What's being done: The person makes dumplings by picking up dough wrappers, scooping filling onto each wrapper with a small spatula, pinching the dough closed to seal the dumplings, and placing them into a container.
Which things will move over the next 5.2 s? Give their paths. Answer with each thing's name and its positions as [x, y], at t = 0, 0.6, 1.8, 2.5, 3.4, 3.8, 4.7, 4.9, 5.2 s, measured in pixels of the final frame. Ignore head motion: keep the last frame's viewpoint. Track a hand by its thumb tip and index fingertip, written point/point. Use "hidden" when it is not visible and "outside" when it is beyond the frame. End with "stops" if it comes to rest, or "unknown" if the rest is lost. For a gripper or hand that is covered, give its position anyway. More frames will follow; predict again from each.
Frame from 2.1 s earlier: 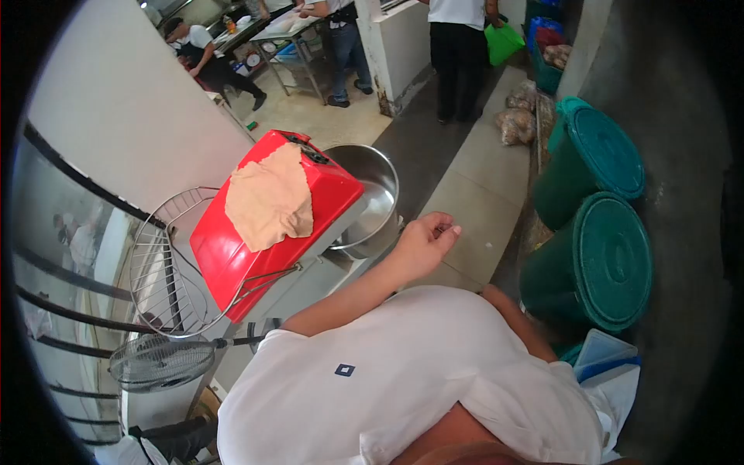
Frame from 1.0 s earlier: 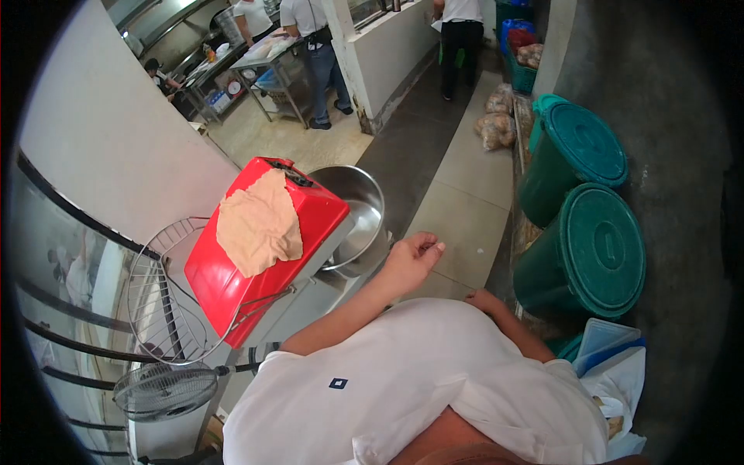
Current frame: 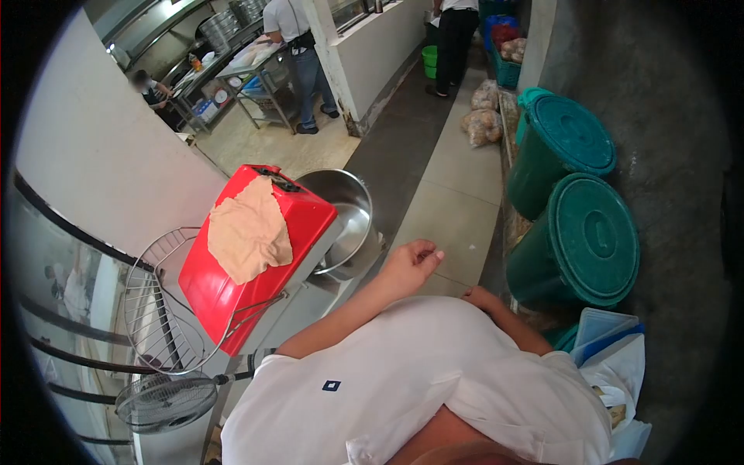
left hand: [440, 255]/[432, 249] [439, 253]/[431, 249] [440, 253]/[433, 253] [439, 254]/[432, 254] [399, 251]/[392, 251] [341, 216]/[341, 220] [339, 152]/[333, 160] [342, 151]/[341, 158] [354, 150]/[352, 157]
right hand: [458, 300]/[461, 300] [455, 298]/[458, 299] [444, 287]/[448, 291] [446, 290]/[451, 291] [421, 277]/[422, 283] [392, 249]/[397, 255] [357, 174]/[357, 181] [359, 176]/[360, 184] [368, 181]/[370, 189]

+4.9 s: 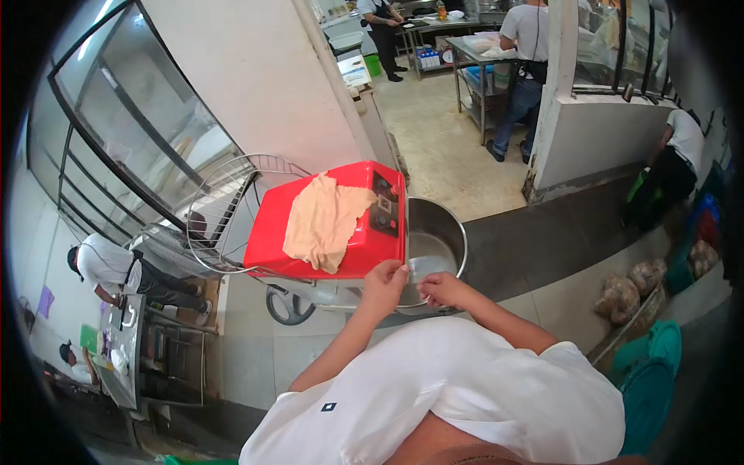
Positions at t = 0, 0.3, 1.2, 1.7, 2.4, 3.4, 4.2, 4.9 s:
left hand: [406, 268]/[405, 268] [415, 278]/[414, 279] [271, 338]/[276, 338] [203, 390]/[210, 388] [135, 379]/[123, 360] [134, 447]/[125, 439] [160, 428]/[162, 431] [154, 397]/[156, 402]
right hand: [419, 287]/[418, 291] [422, 298]/[420, 303] [324, 348]/[329, 349] [263, 385]/[270, 386] [235, 368]/[242, 370] [213, 407]/[221, 406] [194, 425]/[201, 425] [178, 391]/[184, 391]

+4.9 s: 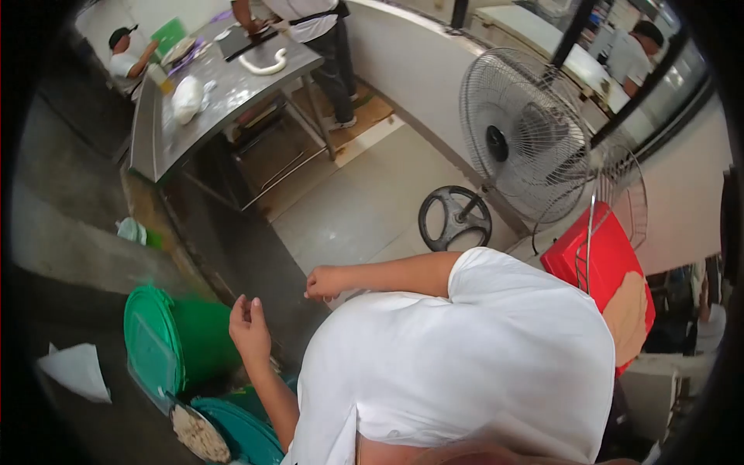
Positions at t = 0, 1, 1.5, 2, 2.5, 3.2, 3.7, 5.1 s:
left hand: [256, 301]/[244, 297] [267, 296]/[259, 283] [265, 303]/[256, 289] [242, 314]/[235, 305] [229, 313]/[220, 306] [345, 282]/[323, 272] [333, 297]/[307, 287] [368, 319]/[340, 311]
right hand: [307, 296]/[313, 298] [320, 308]/[328, 310] [313, 306]/[320, 307] [308, 302]/[315, 293] [338, 277]/[341, 261] [436, 292]/[429, 280] [429, 299]/[418, 285] [418, 311]/[408, 302]

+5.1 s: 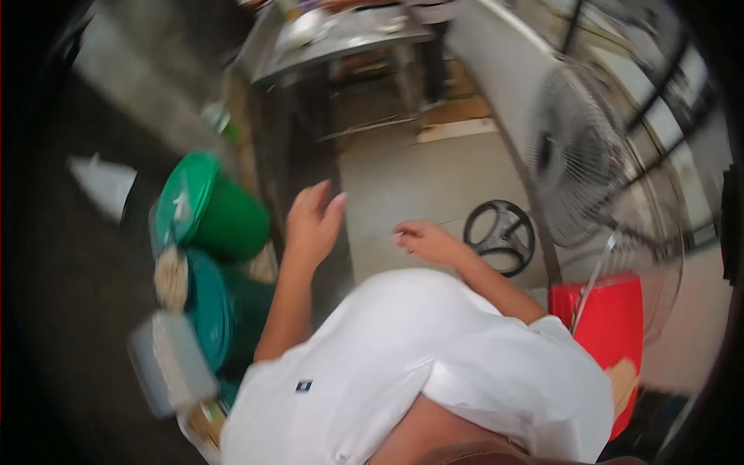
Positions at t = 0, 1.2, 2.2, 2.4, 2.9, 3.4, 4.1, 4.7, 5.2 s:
stack of white dough wrappers: [183, 206] [183, 206] [179, 217] [170, 215] [140, 224] [144, 230] [151, 307] [174, 350] [190, 396]
left hand: [341, 198]/[327, 184] [184, 242]/[179, 239] [154, 239]/[154, 249] [154, 229]/[151, 239] [131, 221]/[141, 210] [135, 229]/[135, 232] [139, 299]/[141, 299] [160, 355]/[163, 357] [179, 397]/[185, 401]
right hand: [397, 241]/[396, 235] [234, 230]/[239, 225] [177, 203]/[177, 204] [163, 204]/[164, 205] [138, 209]/[138, 212] [138, 209]/[139, 210] [147, 290]/[150, 288] [157, 329]/[159, 332] [138, 336]/[140, 341]

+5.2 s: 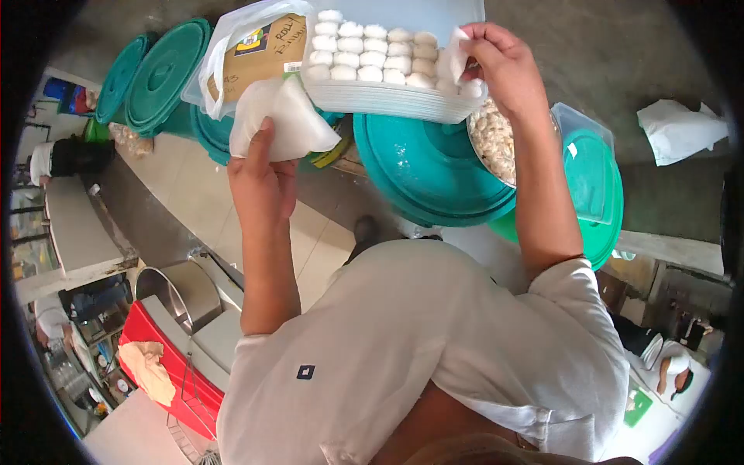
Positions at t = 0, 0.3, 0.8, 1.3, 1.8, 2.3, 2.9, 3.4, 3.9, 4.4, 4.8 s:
stack of white dough wrappers: [282, 119] [299, 121] [358, 116] [399, 124] [401, 129] [404, 127] [402, 128] [348, 121] [374, 121] [432, 134] [427, 135]
white dough wrapper: [457, 56] [395, 60] [413, 64] stops
white dough wrapper: hidden hidden hidden hidden hidden hidden hidden [481, 96] [468, 70] [471, 76] [471, 76]
left hand: [264, 122]/[271, 106] [290, 118]/[306, 106] [350, 120]/[357, 110] [391, 133]/[394, 121] [390, 133]/[393, 124] [397, 131]/[396, 121] [381, 127]/[383, 118] [321, 112]/[325, 95] [370, 121]/[373, 116] [406, 123]/[417, 111] [404, 132]/[414, 123]
right hand: [462, 46]/[449, 42] [395, 94]/[397, 72] [380, 136]/[401, 123] [421, 127]/[420, 121] [416, 136]/[420, 133] [418, 138]/[422, 140] [439, 116]/[434, 117] [509, 71]/[500, 69] [454, 106]/[458, 97] [450, 113]/[457, 101] [424, 143]/[431, 138]

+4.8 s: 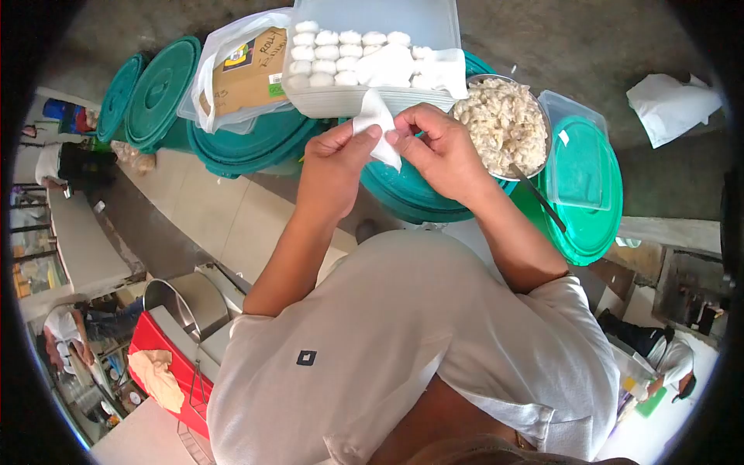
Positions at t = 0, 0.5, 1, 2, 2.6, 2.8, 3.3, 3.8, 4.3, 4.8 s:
stack of white dough wrappers: [377, 128] [372, 132] [375, 133] [366, 137] [234, 161] [270, 156] [316, 148] [380, 140] [406, 145] [402, 151]
white dough wrapper: hidden hidden hidden hidden [369, 46] [310, 55] [321, 67] stops
left hand: [371, 129]/[381, 120] [368, 135]/[379, 126] [368, 136]/[378, 127] [341, 140]/[354, 133] [215, 164]/[227, 148] [248, 161]/[255, 151] [308, 157]/[319, 141] [383, 161]/[389, 153] [399, 157]/[408, 144] [393, 162]/[404, 147]
right hand: [392, 139]/[399, 133] [394, 131]/[390, 138] [392, 139]/[394, 146] [400, 127]/[394, 126] [357, 20]/[354, 20] [314, 83]/[314, 66] [340, 158]/[342, 146] [397, 152]/[404, 148] [420, 150]/[416, 150] [416, 149]/[408, 151]

